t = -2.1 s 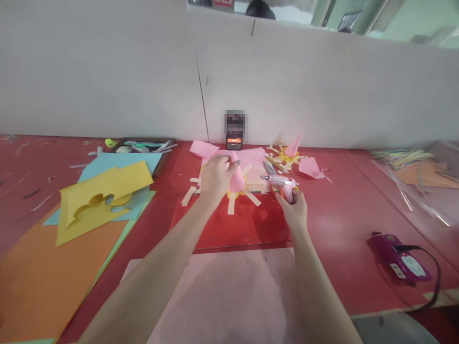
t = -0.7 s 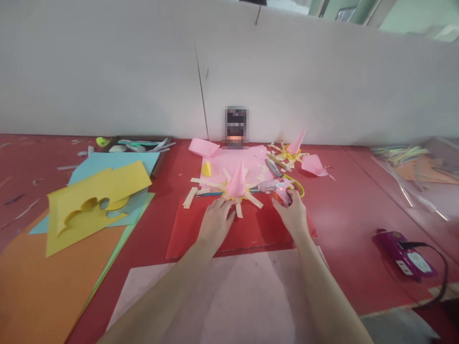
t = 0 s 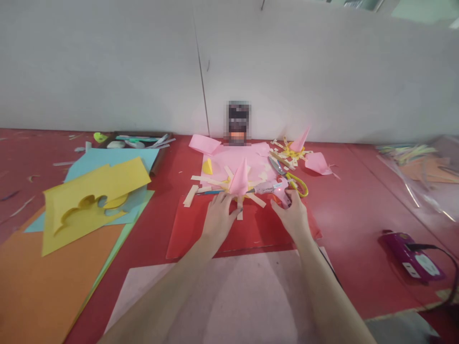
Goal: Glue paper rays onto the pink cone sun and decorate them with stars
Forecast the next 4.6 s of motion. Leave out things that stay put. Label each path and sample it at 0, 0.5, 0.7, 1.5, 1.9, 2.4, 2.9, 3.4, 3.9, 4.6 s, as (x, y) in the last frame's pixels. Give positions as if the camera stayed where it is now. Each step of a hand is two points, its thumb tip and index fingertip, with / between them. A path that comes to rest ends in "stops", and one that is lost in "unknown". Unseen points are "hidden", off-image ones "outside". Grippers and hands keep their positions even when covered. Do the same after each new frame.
pink hot glue gun: (278, 188) (275, 190) (273, 191) (269, 192) (269, 192) (268, 193) (274, 192) (281, 188) stops
left hand: (238, 209)/(238, 200) (240, 209)/(239, 209) (239, 209)/(240, 212) (236, 212)/(241, 213) (235, 213)/(239, 215) (234, 213)/(239, 214) (237, 211)/(239, 213) (236, 208)/(236, 197) (238, 212)/(241, 201) (240, 213)/(239, 201)

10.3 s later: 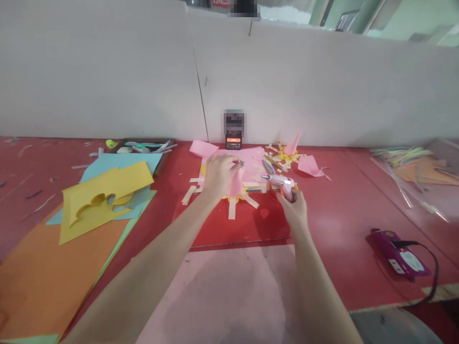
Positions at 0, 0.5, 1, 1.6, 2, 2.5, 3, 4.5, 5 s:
pink hot glue gun: (283, 183) (281, 184) (281, 184) (280, 185) (281, 185) (282, 185) (278, 186) (264, 192) (263, 192)
left hand: (241, 162)/(243, 164) (240, 164)/(243, 165) (239, 164)/(241, 157) (224, 185)/(222, 189) (238, 184)/(234, 168) (239, 183)/(231, 163) (233, 202)/(231, 198) (235, 213)/(235, 215) (234, 212)/(236, 215)
right hand: (279, 194)/(286, 193) (278, 195)/(285, 194) (278, 195)/(285, 193) (277, 195)/(285, 194) (277, 194)/(285, 194) (277, 194)/(284, 194) (273, 196)/(281, 193) (265, 204)/(270, 196) (265, 203)/(268, 195)

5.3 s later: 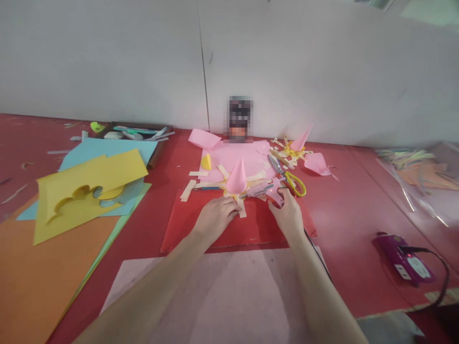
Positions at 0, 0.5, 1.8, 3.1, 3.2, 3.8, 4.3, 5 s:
pink hot glue gun: (270, 190) (270, 190) (282, 188) stops
left hand: (237, 210)/(240, 213) (237, 210)/(240, 213) (240, 207)/(241, 206) (239, 210)/(242, 200) (239, 210)/(242, 200) (239, 209)/(239, 196) (239, 209)/(239, 200) (238, 209)/(241, 201)
right hand: (272, 202)/(275, 193) (274, 203)/(275, 192) (279, 199)/(287, 193) stops

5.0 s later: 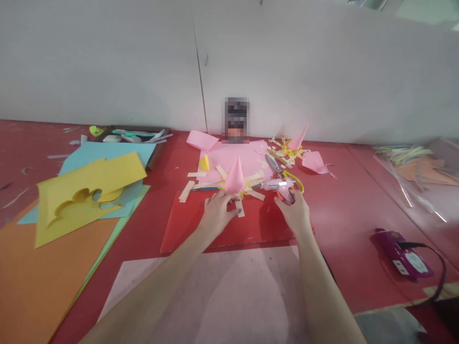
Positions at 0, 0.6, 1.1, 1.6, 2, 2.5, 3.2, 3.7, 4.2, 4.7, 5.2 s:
pink hot glue gun: (281, 186) (281, 186) (280, 186) (281, 186) (280, 186) (280, 187) (285, 183) (290, 182) stops
left hand: (237, 209)/(239, 201) (237, 209)/(240, 207) (236, 209)/(237, 203) (236, 209)/(235, 200) (236, 209)/(238, 200) (236, 209)/(238, 198) (233, 176)/(234, 175) (241, 158)/(239, 160) (238, 147)/(239, 147) (241, 153)/(244, 154) (237, 159)/(240, 156)
right hand: (277, 197)/(285, 193) (277, 198)/(285, 192) (277, 198)/(284, 193) (276, 198)/(284, 192) (276, 198)/(284, 193) (277, 198)/(284, 193) (280, 195)/(288, 190) (283, 192)/(292, 189) stops

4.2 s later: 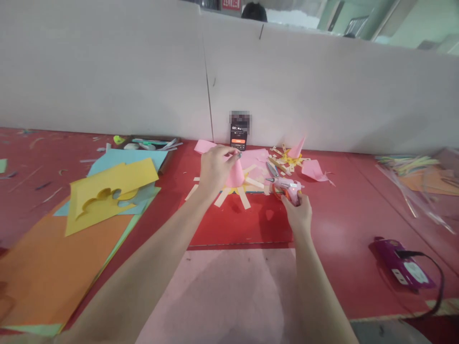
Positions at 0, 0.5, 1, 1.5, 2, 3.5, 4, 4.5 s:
pink hot glue gun: (288, 187) (289, 187) (288, 188) (286, 188) (284, 189) (274, 191) (273, 191) (268, 193)
left hand: (238, 154)/(240, 155) (241, 160)/(244, 161) (239, 165)/(241, 162) (193, 181)/(196, 177) (195, 188)/(191, 185) (236, 211)/(234, 198) (236, 213)/(236, 203) (238, 211)/(237, 212)
right hand: (283, 195)/(292, 195) (283, 196)/(292, 196) (283, 196)/(291, 195) (280, 197)/(288, 195) (277, 199)/(287, 196) (270, 201)/(278, 197) (269, 202)/(278, 197) (263, 203)/(272, 194)

